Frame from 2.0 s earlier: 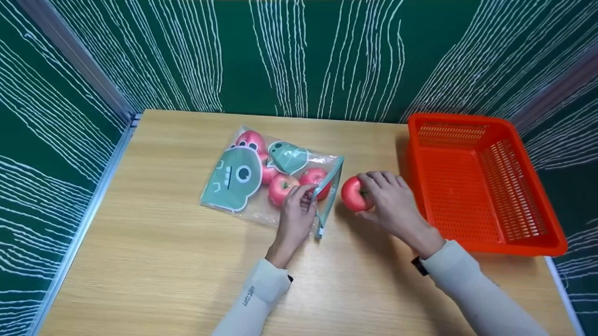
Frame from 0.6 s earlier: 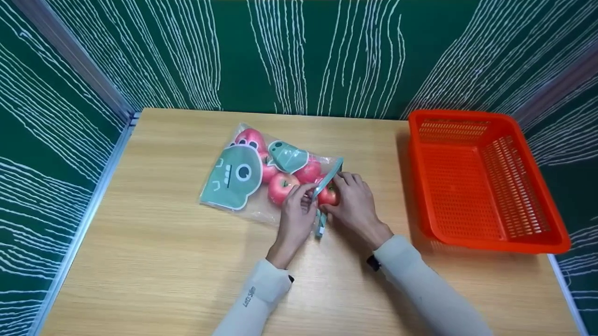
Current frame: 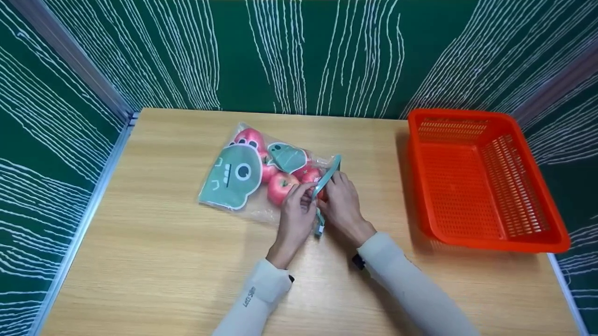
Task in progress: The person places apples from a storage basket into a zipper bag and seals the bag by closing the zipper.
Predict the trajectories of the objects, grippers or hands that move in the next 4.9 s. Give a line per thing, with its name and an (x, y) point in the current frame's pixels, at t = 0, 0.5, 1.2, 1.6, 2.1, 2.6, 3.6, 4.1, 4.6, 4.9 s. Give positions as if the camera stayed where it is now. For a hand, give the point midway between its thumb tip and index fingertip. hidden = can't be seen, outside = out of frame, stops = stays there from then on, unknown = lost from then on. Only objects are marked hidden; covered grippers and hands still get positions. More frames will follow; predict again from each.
left hand: (329, 192) (330, 192) (330, 192) (328, 193) (328, 194) (328, 195) (328, 206) (323, 219) stops
right hand: (328, 182) (327, 176) (349, 179) (359, 165) (351, 157) stops

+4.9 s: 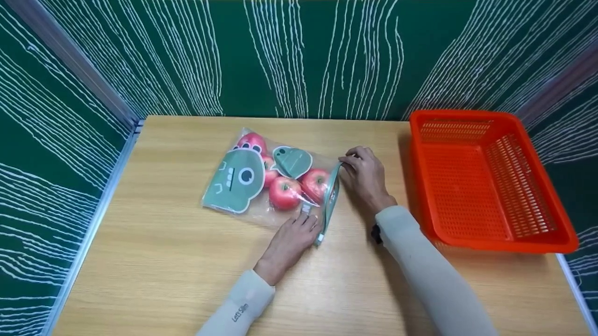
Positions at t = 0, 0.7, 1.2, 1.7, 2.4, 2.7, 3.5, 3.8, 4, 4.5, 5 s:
clear zipper bag with green dinosaur print: (276, 180) (277, 179) (280, 177) (283, 175) (290, 172) (293, 171) (308, 165) (311, 164) (312, 164) (320, 165) (326, 165)
red apple: (317, 185) (317, 185) (317, 190) (316, 187) (314, 180) (314, 178) (321, 170) (320, 168) (323, 168) (330, 169) (327, 173)
left hand: (326, 222) (315, 224) (308, 217) (300, 209) (290, 198) (286, 192) (278, 173) (274, 166) (273, 161) (274, 149) (274, 143)
right hand: (354, 158) (361, 158) (366, 156) (371, 155) (380, 152) (384, 150) (399, 145) (402, 143) (407, 139) (422, 130) (434, 124)

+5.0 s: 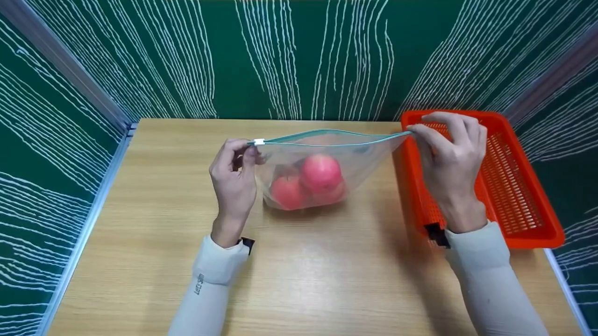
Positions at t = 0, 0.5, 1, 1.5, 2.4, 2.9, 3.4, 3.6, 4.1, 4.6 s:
clear zipper bag with green dinosaur print: (320, 166) (324, 167) (329, 169) (330, 171) (326, 175) (363, 173) (361, 175) (364, 176) (315, 179) (318, 176)
red apple: (320, 174) (318, 178) (323, 182) (328, 189) (324, 193) hidden hidden hidden (314, 192) (318, 188)
left hand: (268, 145) (271, 143) (277, 142) (285, 143) (282, 144) (284, 145) (284, 146) (285, 146) (282, 145) (278, 144)
right hand: (423, 125) (432, 121) (437, 120) (434, 124) (390, 147) (294, 145) (289, 140) (293, 138) (307, 135) (329, 134)

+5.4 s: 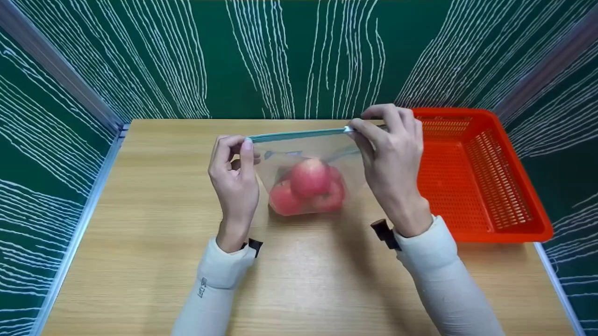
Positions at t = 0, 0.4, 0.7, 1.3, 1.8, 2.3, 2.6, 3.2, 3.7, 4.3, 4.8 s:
clear zipper bag with green dinosaur print: (312, 170) (313, 170) (312, 170) (311, 170) (310, 173) (310, 185) (310, 195) (310, 221) (311, 233) (310, 239) (311, 238)
red apple: (310, 178) (309, 179) (308, 180) (307, 181) (307, 184) (306, 199) (306, 211) (306, 239) (306, 259) stops
left hand: (263, 140) (260, 140) (257, 140) (254, 140) (252, 142) (253, 153) (257, 163) (263, 204) (266, 239) (276, 195) (280, 196)
right hand: (360, 123) (374, 124) (383, 123) (401, 125) (413, 127) (409, 149) (408, 167) (401, 218) (400, 262) (367, 208) (358, 188)

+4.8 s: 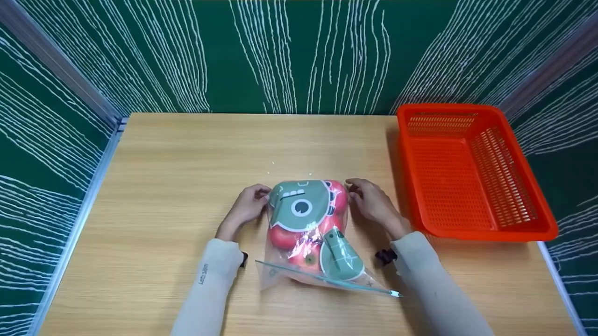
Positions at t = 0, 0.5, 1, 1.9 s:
clear zipper bag with green dinosaur print: (312, 235) (311, 236) (313, 228) (315, 209)
red apple: (306, 259) (306, 259) (308, 246) (312, 227)
left hand: (282, 192) (281, 194) (278, 177) (280, 149)
right hand: (361, 184) (355, 190) (366, 169) (369, 145)

